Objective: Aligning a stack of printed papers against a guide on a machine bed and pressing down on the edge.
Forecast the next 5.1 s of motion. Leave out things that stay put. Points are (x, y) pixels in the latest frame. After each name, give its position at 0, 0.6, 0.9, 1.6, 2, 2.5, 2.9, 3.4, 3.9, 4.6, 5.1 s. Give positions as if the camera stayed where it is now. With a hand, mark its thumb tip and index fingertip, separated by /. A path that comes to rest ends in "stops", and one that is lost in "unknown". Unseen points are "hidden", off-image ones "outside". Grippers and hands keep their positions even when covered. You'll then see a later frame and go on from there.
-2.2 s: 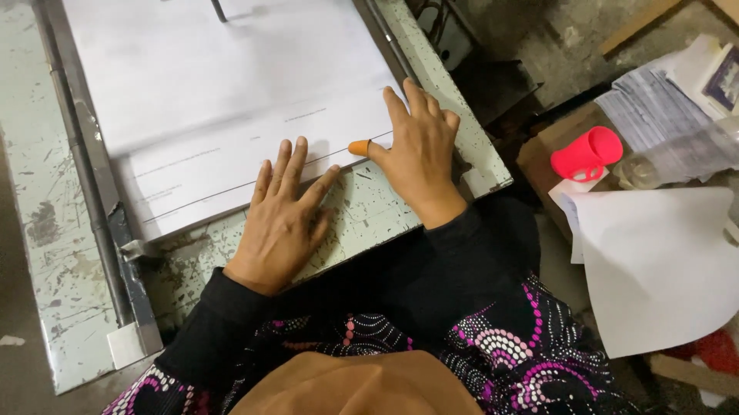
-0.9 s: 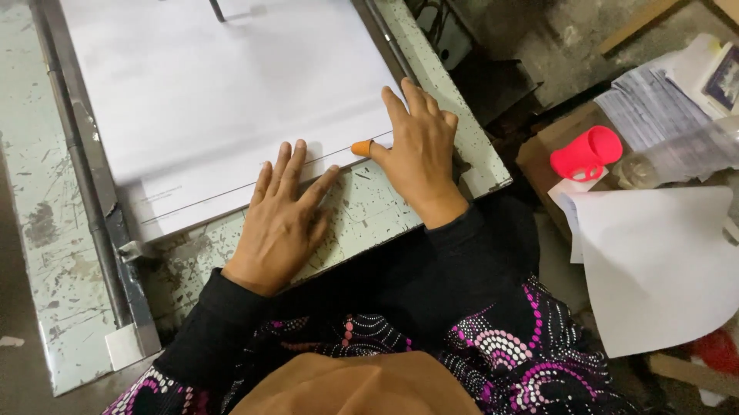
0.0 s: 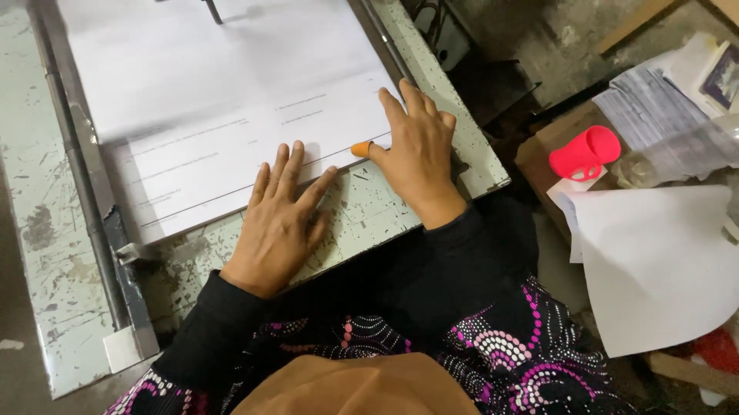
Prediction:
right hand: (356, 150)/(382, 92) (350, 146)/(386, 91) (358, 153)/(383, 92) (358, 149)/(384, 92) (354, 147)/(386, 95) (358, 150)/(384, 93) (357, 151)/(384, 92) (353, 148)/(385, 94) (355, 149)/(386, 94) (367, 150)/(400, 84) (359, 149)/(394, 87)

